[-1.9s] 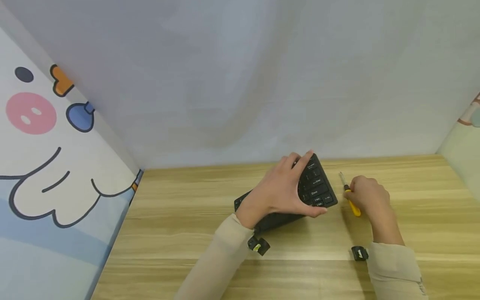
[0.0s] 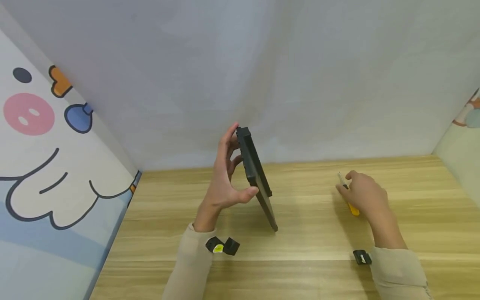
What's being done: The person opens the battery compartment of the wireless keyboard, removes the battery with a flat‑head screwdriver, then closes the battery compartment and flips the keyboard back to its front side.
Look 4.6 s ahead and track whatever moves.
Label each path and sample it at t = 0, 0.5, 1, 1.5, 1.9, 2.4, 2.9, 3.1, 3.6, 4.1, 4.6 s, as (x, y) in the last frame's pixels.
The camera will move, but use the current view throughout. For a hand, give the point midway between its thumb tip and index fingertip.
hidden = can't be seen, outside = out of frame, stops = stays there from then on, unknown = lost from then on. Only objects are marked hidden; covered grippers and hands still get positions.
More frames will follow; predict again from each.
black wireless keyboard: (259, 179) (254, 179) (256, 180) (260, 180) (263, 181) (263, 181) (258, 183) (258, 185) (257, 191) (257, 198) (260, 202)
black battery cover: hidden hidden hidden hidden hidden hidden (290, 173) (292, 172) (290, 172) (285, 178) (287, 182)
left hand: (244, 153) (233, 154) (234, 156) (237, 154) (231, 153) (222, 157) (213, 168) (213, 175) (213, 185) (216, 195) (220, 200)
right hand: (333, 181) (299, 174) (279, 196) (274, 204) (279, 203) (290, 196) (293, 192) (294, 191) (292, 191) (289, 194) (289, 197)

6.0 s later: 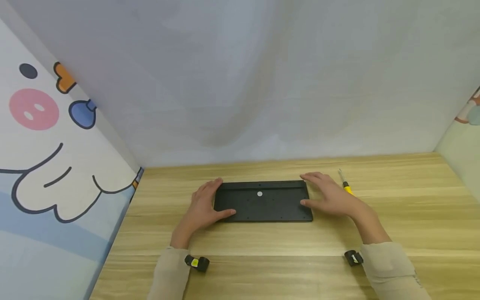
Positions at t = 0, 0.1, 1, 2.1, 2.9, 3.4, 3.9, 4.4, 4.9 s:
black battery cover: (290, 183) (290, 183) (290, 183) (288, 184) (288, 183) (288, 184) (289, 183) (289, 180) (290, 173)
left hand: (226, 193) (229, 191) (252, 183) (258, 186) stops
right hand: (294, 186) (294, 185) (286, 184) (284, 182) (285, 181) (284, 181) (285, 180) (287, 179) (288, 175)

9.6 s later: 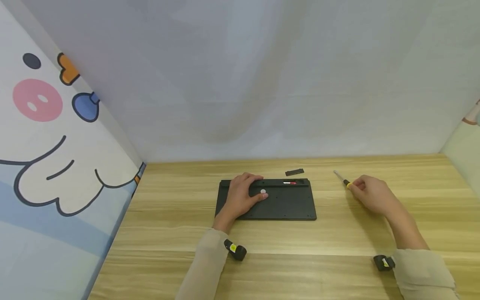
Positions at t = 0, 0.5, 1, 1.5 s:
yellow-handled screwdriver: (351, 186) (355, 183) (345, 176) (333, 174)
right hand: (341, 184) (341, 181) (329, 176) (317, 173)

